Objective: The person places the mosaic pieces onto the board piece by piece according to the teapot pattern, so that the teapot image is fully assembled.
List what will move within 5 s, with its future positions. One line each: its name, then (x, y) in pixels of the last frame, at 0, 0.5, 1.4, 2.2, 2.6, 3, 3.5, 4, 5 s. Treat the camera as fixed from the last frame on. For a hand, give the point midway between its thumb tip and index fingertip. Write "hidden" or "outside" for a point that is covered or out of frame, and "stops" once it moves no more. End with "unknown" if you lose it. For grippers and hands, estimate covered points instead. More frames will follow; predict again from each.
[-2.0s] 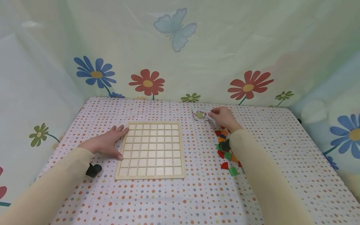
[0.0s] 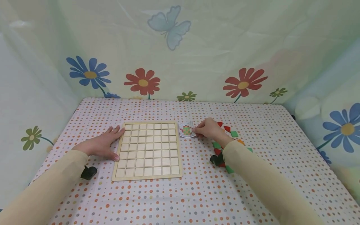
blue semicircle tile: (219, 134) (219, 134) (219, 134) (219, 134) (219, 133) (219, 133) (208, 128) (181, 124) (151, 125)
right hand: (203, 132) (208, 129) (231, 128) (229, 134) (228, 133) (229, 133) (217, 129) (190, 125) (161, 126)

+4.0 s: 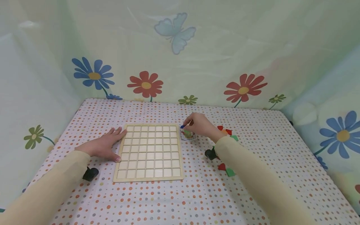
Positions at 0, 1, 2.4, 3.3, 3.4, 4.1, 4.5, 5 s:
blue semicircle tile: (182, 127) (153, 127) stops
right hand: (192, 129) (162, 128) (161, 128) (201, 121) (210, 121) (230, 130) (228, 144) (226, 158)

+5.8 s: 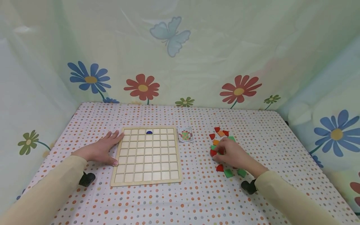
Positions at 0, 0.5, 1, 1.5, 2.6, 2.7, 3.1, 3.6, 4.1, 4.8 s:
red quarter-circle tile: (213, 153) (187, 143) (164, 135) (147, 134) (141, 138) stops
right hand: (222, 156) (195, 146) (172, 137) (155, 137) (148, 137) (148, 137) (149, 138) (151, 135) (150, 136) (181, 126)

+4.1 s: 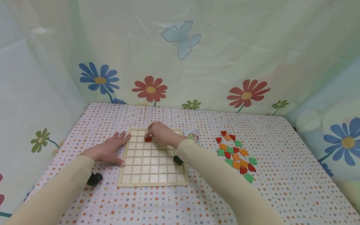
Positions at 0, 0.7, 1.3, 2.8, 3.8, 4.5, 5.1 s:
orange square tile: (223, 147) (223, 147) (223, 147) (223, 146) (215, 142) (180, 137) (158, 138)
right hand: (156, 138) (187, 129) (231, 138) (232, 147) (225, 143) (189, 139) (168, 140)

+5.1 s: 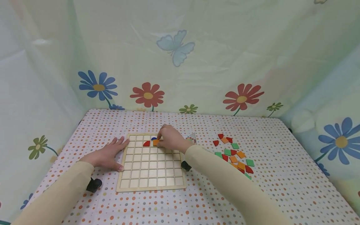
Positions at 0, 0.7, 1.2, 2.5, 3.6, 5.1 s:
red quarter-circle tile: (216, 143) (216, 143) (216, 143) (216, 143) (216, 143) (209, 135)
right hand: (166, 144) (163, 145) (163, 144) (179, 136) (224, 142) (217, 138)

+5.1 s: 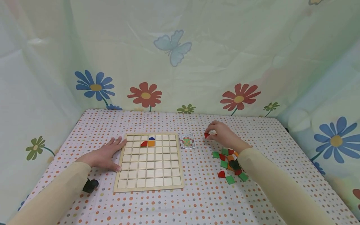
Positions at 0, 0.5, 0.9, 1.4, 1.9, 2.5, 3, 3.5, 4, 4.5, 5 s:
red quarter-circle tile: (206, 135) (190, 133) (170, 139) (159, 142) stops
right hand: (214, 138) (198, 136) (177, 141) (167, 144) (166, 144) (166, 144) (165, 144) (168, 142) (172, 140) (197, 136) (223, 143)

